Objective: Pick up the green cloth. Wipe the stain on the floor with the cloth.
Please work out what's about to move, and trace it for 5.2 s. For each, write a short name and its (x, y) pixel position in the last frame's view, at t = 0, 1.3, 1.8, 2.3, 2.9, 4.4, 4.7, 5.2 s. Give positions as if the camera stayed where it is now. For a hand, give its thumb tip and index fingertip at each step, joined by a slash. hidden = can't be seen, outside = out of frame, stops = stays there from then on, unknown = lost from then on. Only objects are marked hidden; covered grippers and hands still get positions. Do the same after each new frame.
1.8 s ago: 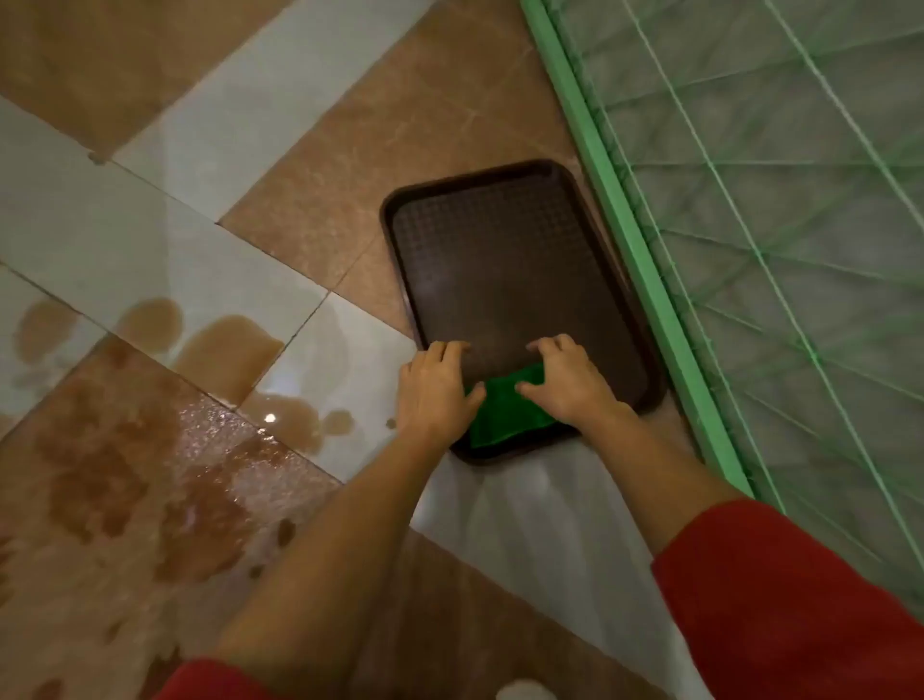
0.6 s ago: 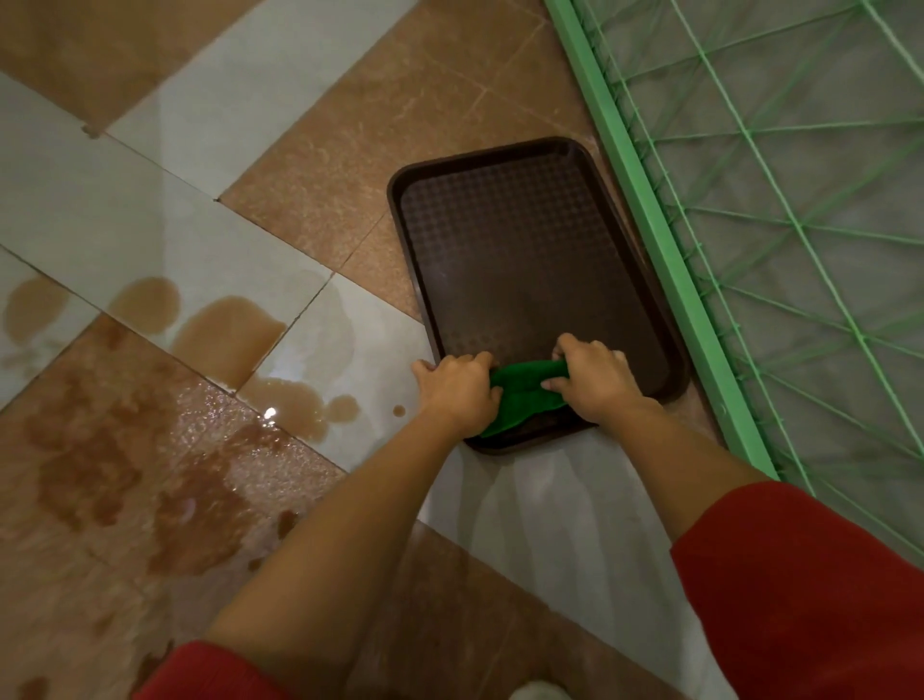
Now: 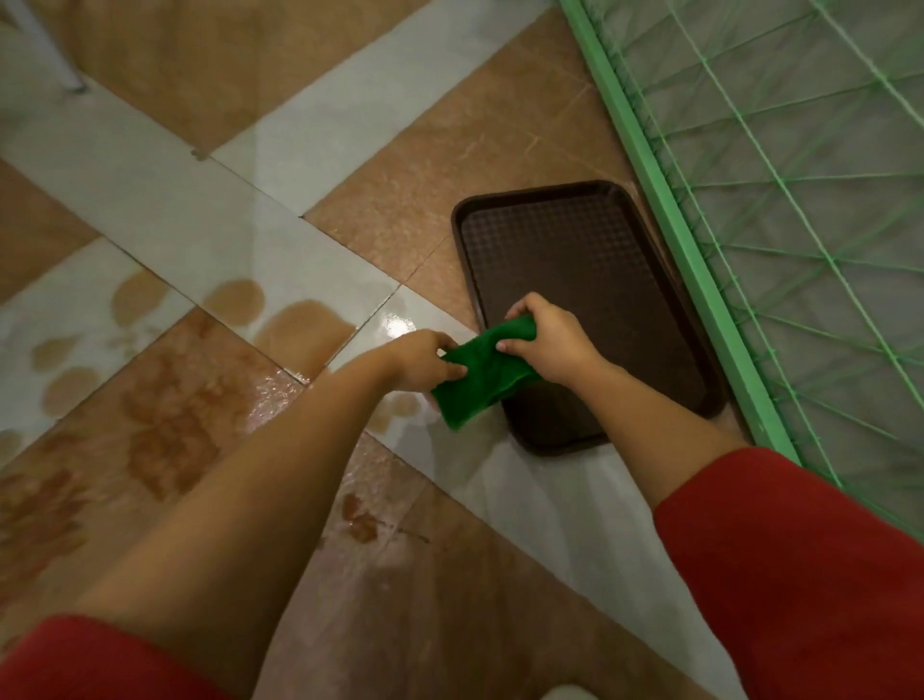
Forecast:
green cloth: (485, 374) (455, 436) (445, 425) (424, 421) (390, 427) (426, 449) (441, 437) (447, 442)
left hand: (465, 366)/(459, 355) (411, 405)/(409, 393) (387, 421)/(381, 390) (367, 440)/(351, 392) (367, 432)/(348, 382) (376, 433)/(362, 387) (388, 435)/(374, 391) (388, 439)/(375, 394)
right hand: (496, 344)/(507, 320) (439, 441)/(439, 390) (426, 425)/(426, 377) (403, 422)/(403, 374) (371, 434)/(364, 387) (411, 466)/(398, 414) (427, 449)/(416, 399) (437, 449)/(424, 401)

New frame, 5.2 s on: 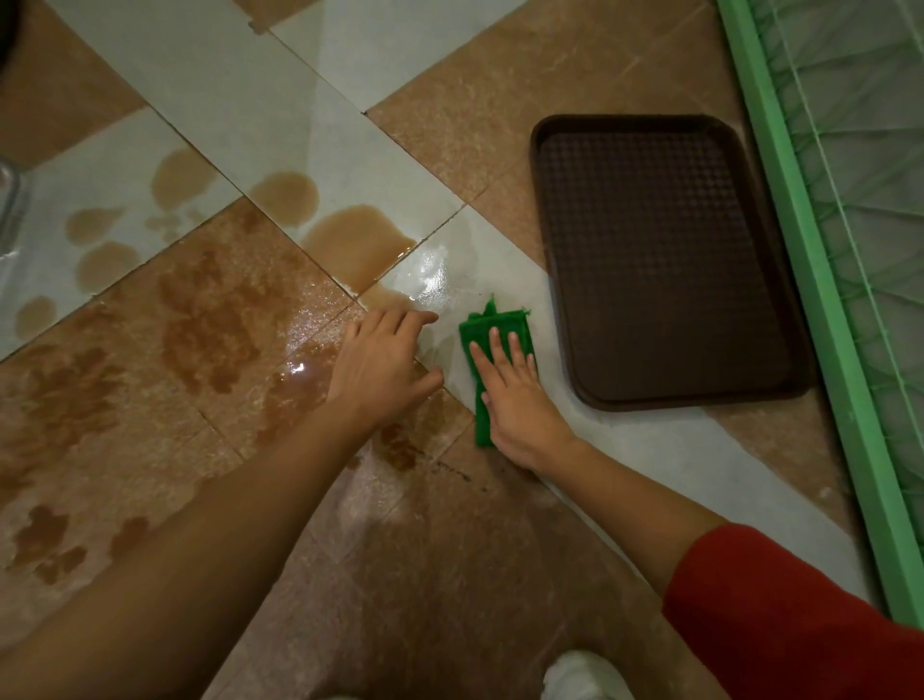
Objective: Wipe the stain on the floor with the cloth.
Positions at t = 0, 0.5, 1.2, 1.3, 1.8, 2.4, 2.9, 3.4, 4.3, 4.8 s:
green cloth: (501, 378) (483, 348) (478, 283) (473, 286) (456, 311) (439, 339) (438, 334) (432, 338) (452, 386) (426, 407)
left hand: (441, 364)/(432, 314) (439, 357)/(430, 312) (422, 339)/(412, 301) (424, 337)/(414, 300) (383, 340)/(369, 297) (383, 352)/(369, 300) (383, 340)/(365, 291) (386, 331)/(368, 285) (399, 364)/(392, 325) (372, 387)/(367, 352)
right hand: (488, 385)/(481, 332) (473, 358)/(458, 310) (462, 293)/(460, 236) (459, 300)/(448, 245) (443, 320)/(430, 272) (423, 345)/(412, 306) (426, 343)/(416, 295) (424, 349)/(404, 305) (449, 400)/(426, 346) (423, 446)/(410, 367)

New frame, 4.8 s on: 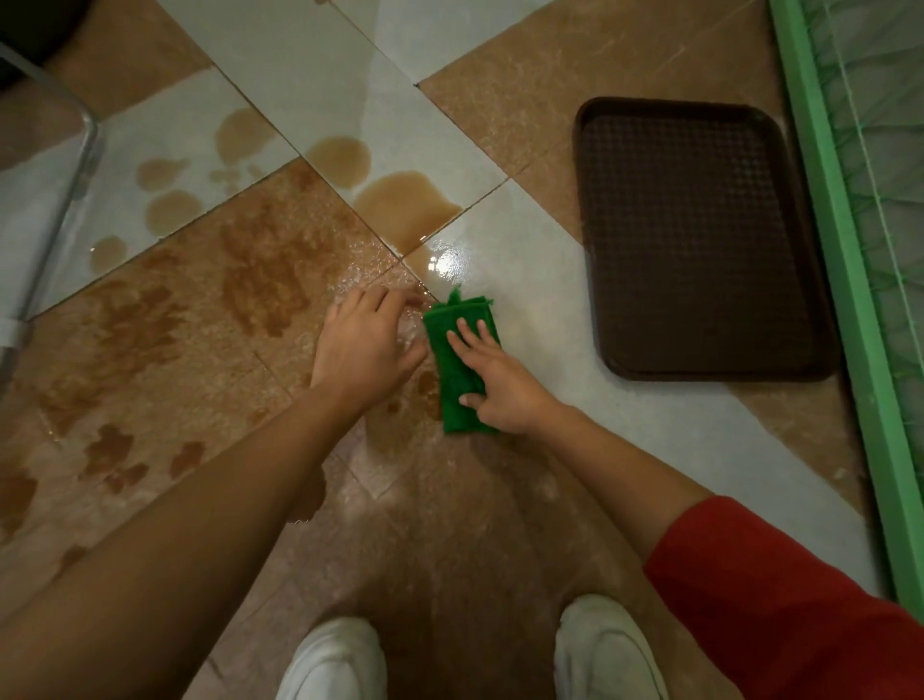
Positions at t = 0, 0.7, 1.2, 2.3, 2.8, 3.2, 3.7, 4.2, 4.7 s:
green cloth: (463, 364) (452, 364) (445, 349) (460, 316) (466, 297) (465, 285) (460, 295) (455, 312) (447, 333)
left hand: (420, 336)/(417, 303) (418, 319)/(412, 290) (417, 327)/(413, 300) (414, 328)/(414, 296) (421, 324)/(419, 295) (418, 320)/(415, 293) (405, 308)/(399, 277) (488, 317)/(453, 261) (453, 341)/(460, 283)
right hand: (459, 400)/(451, 326) (435, 400)/(434, 329) (429, 381)/(424, 316) (445, 338)/(447, 284) (440, 324)/(450, 269) (455, 307)/(446, 247) (453, 316)/(436, 261) (484, 290)/(478, 256) (497, 301)/(493, 267)

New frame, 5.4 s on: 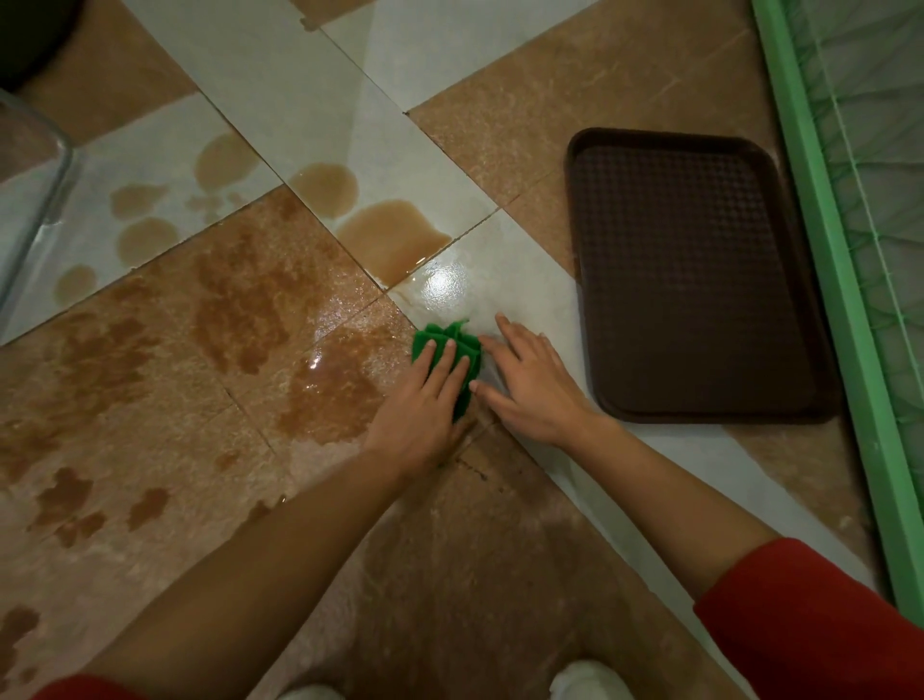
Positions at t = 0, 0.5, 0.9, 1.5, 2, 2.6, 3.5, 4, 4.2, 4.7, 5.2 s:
green cloth: (442, 382) (437, 397) (428, 394) (382, 399) (402, 383) (369, 361) (378, 393) (355, 408) (330, 407) (312, 408) (304, 393)
left hand: (478, 408)/(458, 362) (457, 411)/(454, 371) (449, 411)/(450, 365) (402, 405)/(396, 359) (421, 391)/(415, 356) (393, 361)/(383, 318) (398, 404)/(394, 358) (371, 422)/(369, 377) (340, 418)/(342, 372) (327, 416)/(329, 372) (321, 396)/(317, 349)
right hand: (471, 377)/(480, 325) (466, 365)/(474, 316) (453, 374)/(465, 320) (446, 376)/(457, 323) (434, 377)/(445, 321) (444, 372)/(453, 324) (425, 367)/(432, 319) (416, 380)/(422, 331) (422, 386)/(429, 338) (414, 387)/(420, 338) (401, 401)/(406, 342)

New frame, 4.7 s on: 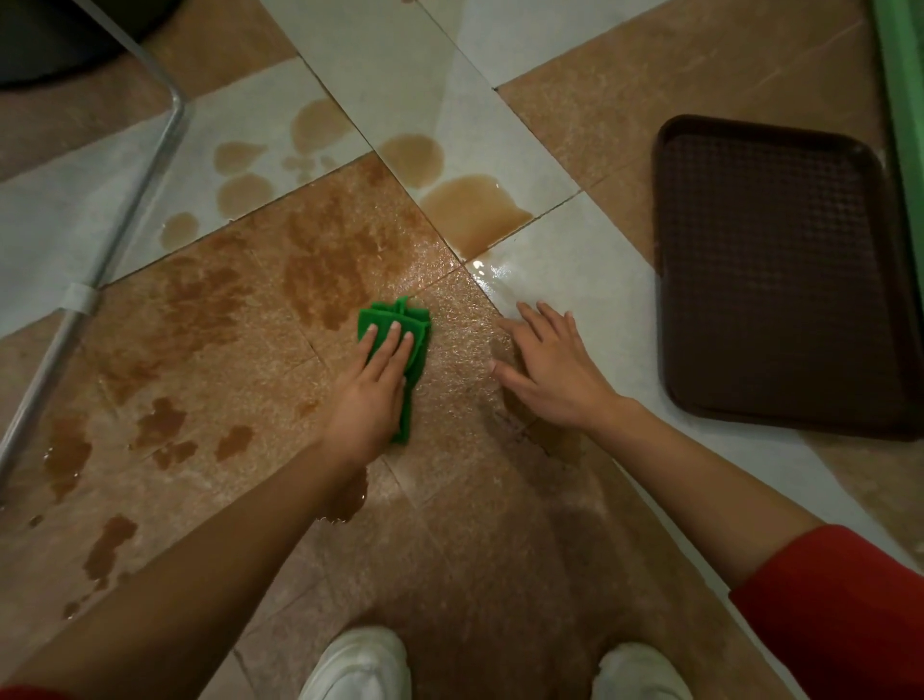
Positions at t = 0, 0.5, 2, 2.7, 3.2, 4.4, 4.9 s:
green cloth: (388, 368) (381, 353) (449, 352) (508, 379) (533, 392) (528, 365) (554, 337)
left hand: (402, 378)/(406, 336) (397, 358)/(396, 313) (471, 370)/(474, 319) (508, 407)/(526, 370) (531, 421)/(549, 384) (535, 397)/(539, 361) (561, 360)/(578, 319)
right hand: (491, 357)/(498, 311) (477, 370)/(484, 314) (532, 361)/(543, 313) (554, 362)/(563, 315) (562, 356)/(573, 308) (554, 345)/(564, 300) (606, 313)/(613, 274)

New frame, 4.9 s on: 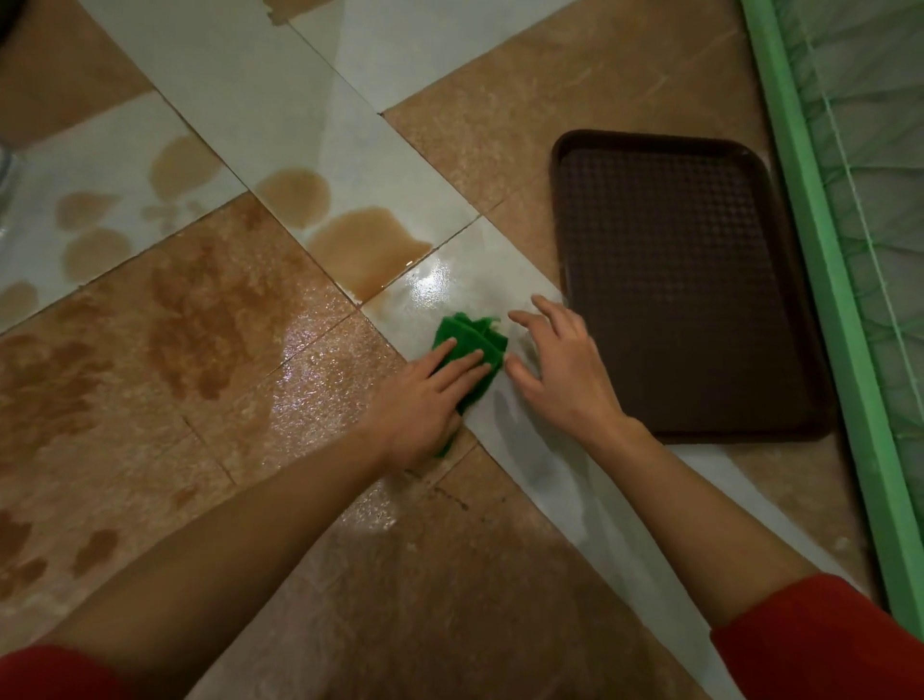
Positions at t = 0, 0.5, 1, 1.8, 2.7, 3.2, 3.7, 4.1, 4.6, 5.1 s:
green cloth: (461, 378) (448, 401) (395, 420) (352, 476) (320, 546) (307, 583) (271, 574) (249, 560) (251, 519) (236, 518)
left hand: (468, 403)/(485, 355) (444, 435)/(463, 386) (390, 462)/(408, 406) (293, 449)/(281, 390) (217, 514)/(210, 449) (204, 572)/(207, 509) (132, 556)/(124, 493) (123, 566)/(115, 500) (109, 567)/(112, 501) (127, 558)/(131, 496)
right hand: (507, 350)/(511, 306) (478, 379)/(479, 333) (435, 399)/(430, 350) (337, 470)/(353, 386) (288, 590)/(285, 488) (272, 616)/(292, 510) (230, 601)/(241, 502) (207, 586)/(219, 494) (215, 537)/(221, 459) (216, 538)/(192, 465)

